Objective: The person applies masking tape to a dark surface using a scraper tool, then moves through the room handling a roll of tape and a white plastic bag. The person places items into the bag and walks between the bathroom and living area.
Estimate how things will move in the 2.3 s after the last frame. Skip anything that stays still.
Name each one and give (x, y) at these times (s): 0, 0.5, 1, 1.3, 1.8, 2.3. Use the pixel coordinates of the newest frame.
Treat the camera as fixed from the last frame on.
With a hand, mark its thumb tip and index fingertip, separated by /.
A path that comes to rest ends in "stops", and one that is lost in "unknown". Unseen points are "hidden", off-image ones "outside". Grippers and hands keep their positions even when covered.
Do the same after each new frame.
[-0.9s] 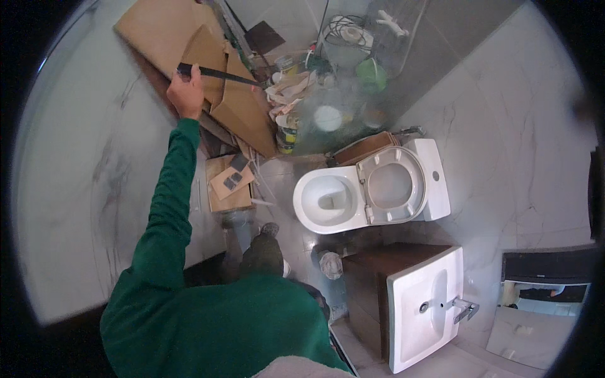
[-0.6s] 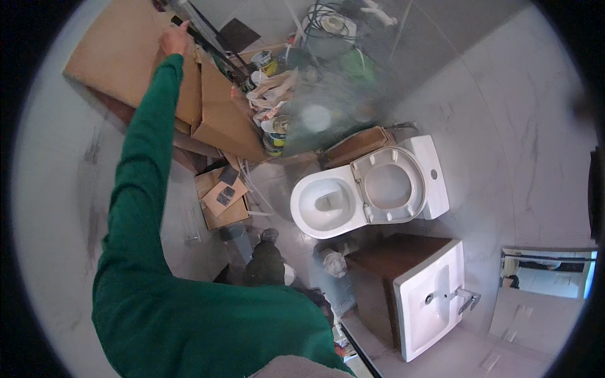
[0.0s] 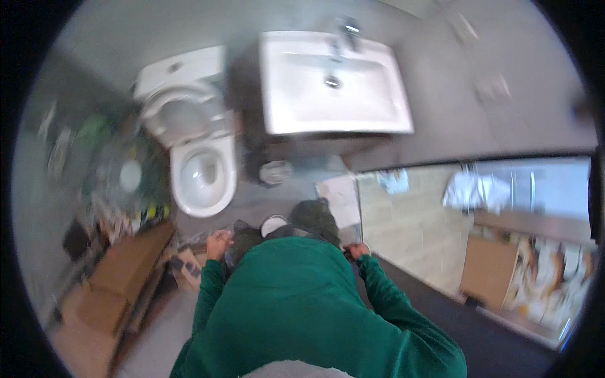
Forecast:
roll of masking tape: (363, 249) (374, 254) (379, 267) (410, 261) (465, 251) (485, 239)
left hand: (228, 233)/(229, 235) (323, 219)/(316, 214) (398, 206)/(396, 203) (421, 200)/(420, 200) (455, 205)/(453, 203) (474, 213)/(470, 212)
right hand: (345, 246)/(345, 248) (367, 238)/(362, 240) (377, 251)/(373, 252) (408, 248)/(404, 251) (463, 240)/(459, 242) (482, 234)/(480, 235)

